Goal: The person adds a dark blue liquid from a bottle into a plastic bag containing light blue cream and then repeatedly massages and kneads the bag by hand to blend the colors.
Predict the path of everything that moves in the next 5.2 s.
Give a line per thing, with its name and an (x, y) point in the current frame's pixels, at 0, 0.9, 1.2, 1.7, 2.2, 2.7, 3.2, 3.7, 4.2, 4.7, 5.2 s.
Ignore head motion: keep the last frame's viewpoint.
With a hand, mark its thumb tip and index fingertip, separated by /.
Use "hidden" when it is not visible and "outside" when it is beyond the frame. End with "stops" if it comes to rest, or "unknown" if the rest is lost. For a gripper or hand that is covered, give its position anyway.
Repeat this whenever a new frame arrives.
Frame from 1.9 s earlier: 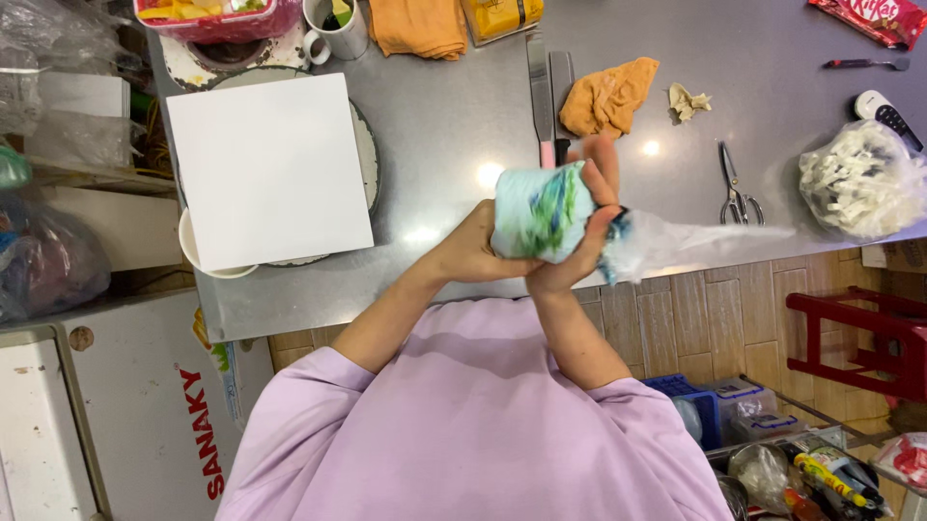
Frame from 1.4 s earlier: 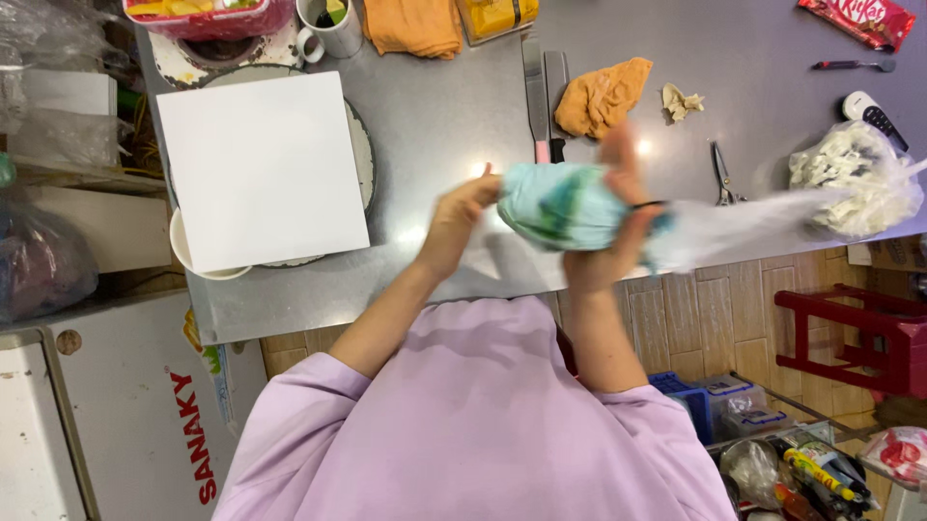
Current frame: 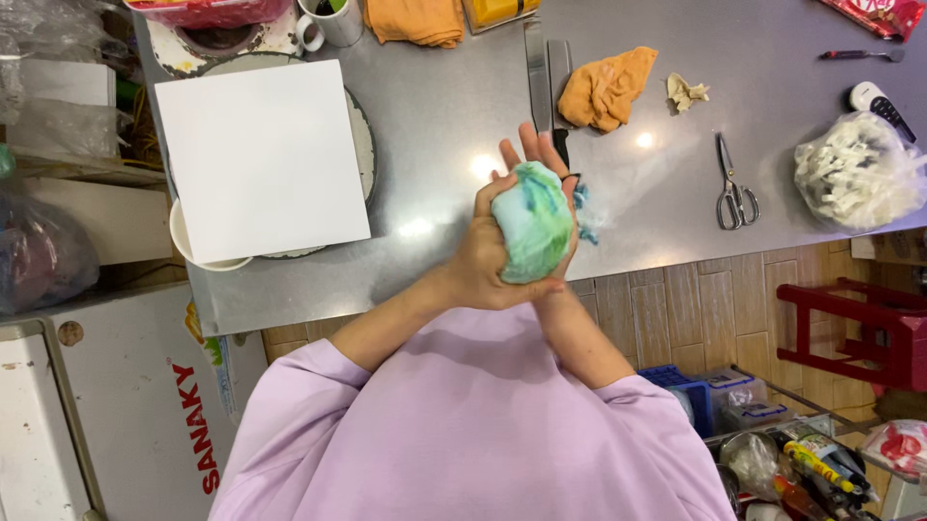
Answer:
piping bag of light blue cream: (533, 223) (537, 219) (582, 216) (556, 228) (514, 220) (479, 242) (532, 244) (533, 232) (528, 226) (510, 198) (531, 195)
left hand: (552, 281)/(552, 224) (528, 269)/(537, 209) (508, 267)/(498, 246) (527, 300)/(524, 269) (512, 267)/(504, 244) (480, 233)/(487, 224) (533, 311)/(527, 278) (541, 308)/(527, 259) (525, 290)/(533, 230) (487, 239)/(478, 200) (470, 232)/(460, 222)
right hand: (583, 180)/(547, 132) (602, 200)/(566, 157) (688, 198)/(660, 131) (634, 165)/(605, 114) (570, 182)/(544, 140) (507, 240)/(474, 209) (568, 201)/(532, 157) (577, 190)/(541, 150) (591, 204)/(556, 155) (581, 197)/(554, 144) (624, 177)/(589, 127)

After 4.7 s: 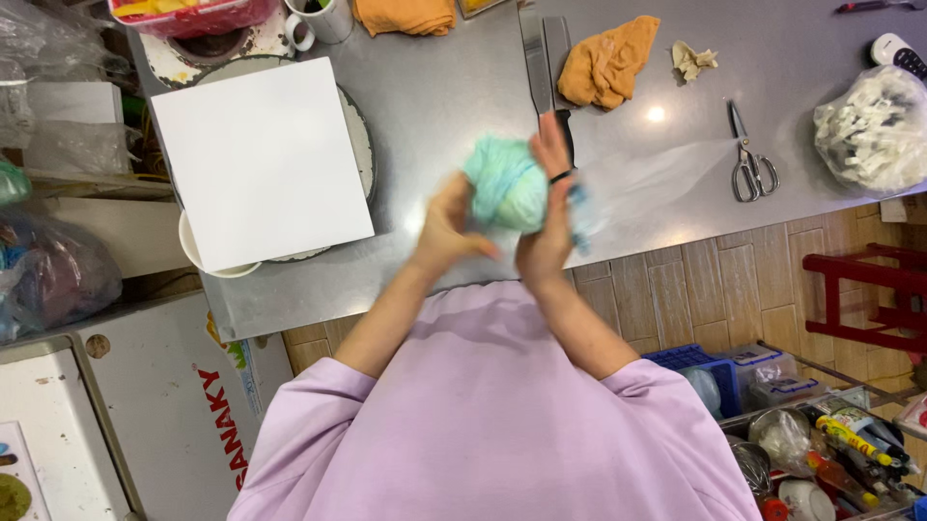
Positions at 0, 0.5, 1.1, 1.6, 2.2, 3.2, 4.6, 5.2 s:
piping bag of light blue cream: (510, 185) (532, 181) (534, 199) (537, 221) (483, 194) (508, 221) (526, 200) (539, 204)
left hand: (489, 229)/(479, 189) (473, 223)/(462, 213) (493, 269)/(486, 240) (514, 299)/(511, 271) (444, 194)/(430, 187) (530, 279)/(528, 238) (526, 258)/(534, 193) (531, 284)/(540, 214)
right hand: (582, 179)/(551, 125) (626, 155)/(587, 105) (617, 151)/(573, 107) (601, 151)/(554, 113) (544, 194)/(509, 149) (549, 181)/(509, 140) (590, 186)/(560, 134) (588, 168)/(553, 125)

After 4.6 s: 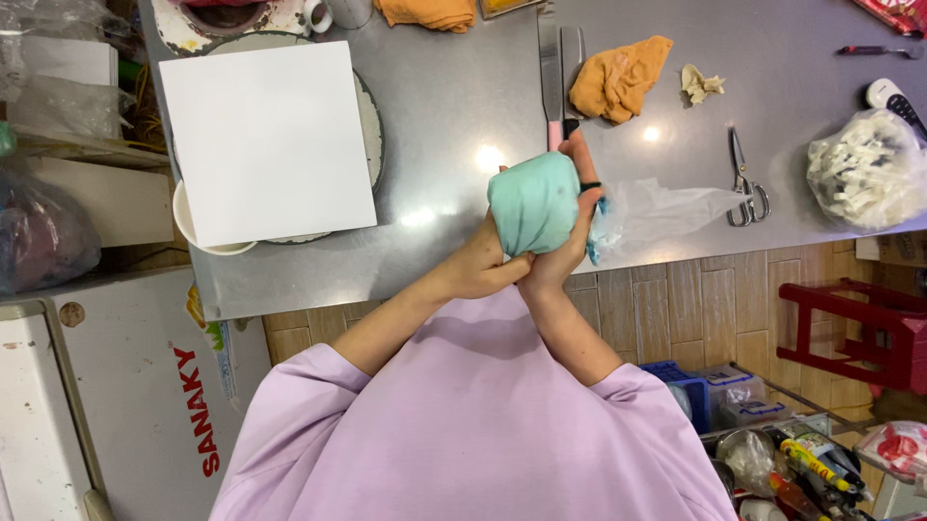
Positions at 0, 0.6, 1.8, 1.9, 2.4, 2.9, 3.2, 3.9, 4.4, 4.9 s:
piping bag of light blue cream: (536, 203) (550, 208) (567, 221) (560, 207) (594, 246) (584, 247) (597, 229) (570, 224) (545, 219) (492, 225)
left hand: (530, 260)/(543, 197) (534, 286)/(548, 218) (521, 281)/(528, 248) (512, 272)/(520, 227) (558, 338)/(568, 298) (570, 349)/(591, 266) (572, 342)/(597, 255) (558, 300)/(566, 204) (544, 296)/(544, 232) (514, 263)/(512, 229)
right hand: (602, 195)/(576, 141) (602, 177)/(570, 131) (639, 150)/(601, 117) (659, 158)/(623, 116) (663, 201)/(633, 152) (703, 228)/(684, 160) (686, 201)/(657, 133) (675, 195)/(645, 143) (633, 194)/(607, 137) (557, 229)/(512, 187)

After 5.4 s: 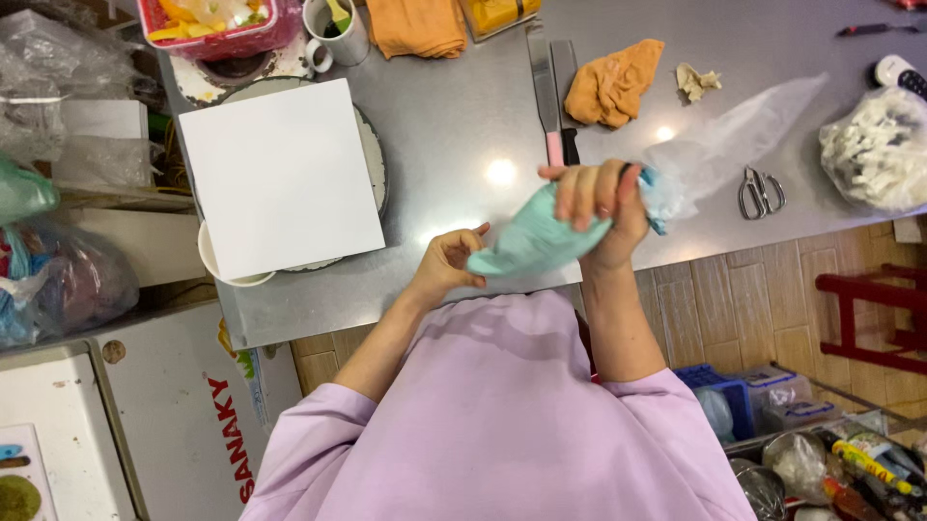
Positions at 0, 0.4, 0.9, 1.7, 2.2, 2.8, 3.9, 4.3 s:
piping bag of light blue cream: (547, 233) (527, 239) (535, 219) (585, 200) (597, 218) (550, 243) (543, 250) (571, 252)
left hand: (488, 283)/(477, 260) (513, 272)/(530, 221) (525, 266)/(513, 203) (489, 224)/(494, 213) (495, 224)/(497, 229) (539, 305)/(548, 261) (540, 307)/(531, 283) (506, 286)/(508, 280)
right hand: (634, 182)/(600, 217) (576, 185)/(548, 186) (613, 146)/(596, 189) (738, 166)/(681, 196) (775, 210)/(709, 224) (624, 249)/(581, 211) (606, 232)/(569, 182) (682, 240)/(633, 168)

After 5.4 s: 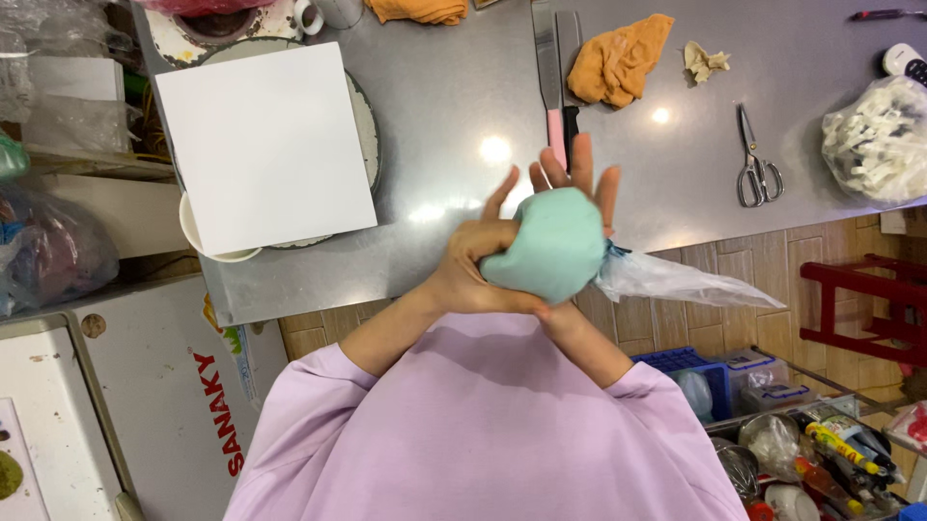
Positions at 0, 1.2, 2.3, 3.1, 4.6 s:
piping bag of light blue cream: (555, 245) (579, 191) (577, 205) (562, 210) (573, 211)
left hand: (549, 307)/(540, 260) (569, 250)/(587, 180) (577, 269)/(590, 197) (555, 285)/(538, 252) (520, 279)/(516, 260)
right hand: (605, 229)/(610, 158) (600, 190)/(631, 136) (624, 202)/(619, 146) (634, 174)/(596, 142) (673, 146)/(648, 85)

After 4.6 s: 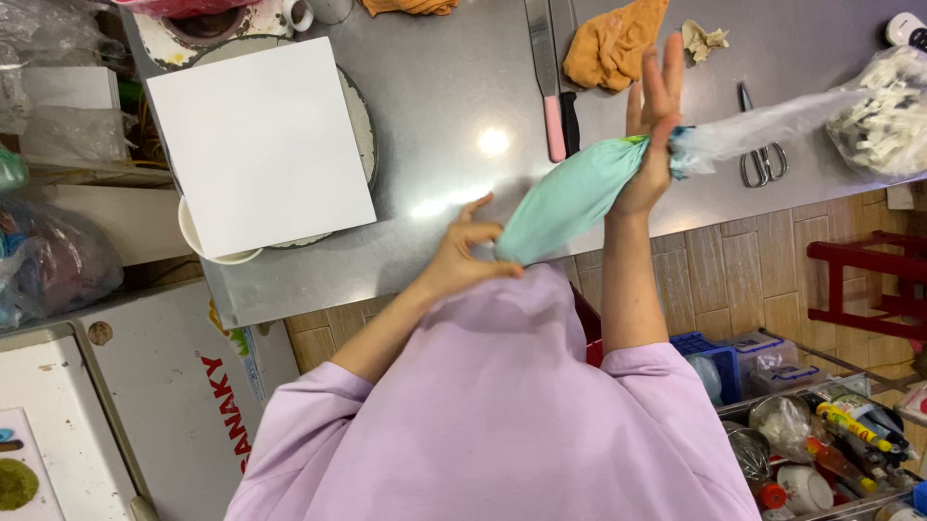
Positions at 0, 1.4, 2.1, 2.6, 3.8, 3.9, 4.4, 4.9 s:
piping bag of light blue cream: (574, 198) (523, 220) (550, 195) (561, 173) (571, 159) (587, 166) (599, 141) (604, 117)
left hand: (522, 270)/(517, 251) (541, 282)/(540, 224) (544, 257)/(556, 178) (553, 233)/(558, 168) (581, 199)/(549, 139) (601, 213)/(568, 133) (611, 190)/(559, 116) (552, 212)/(533, 198)
right hand: (673, 127)/(645, 65) (577, 201)/(541, 129) (608, 199)/(590, 137) (611, 173)/(595, 113) (641, 89)/(609, 127) (647, 81)/(623, 130) (636, 71)/(607, 101) (704, 18)/(673, 79)

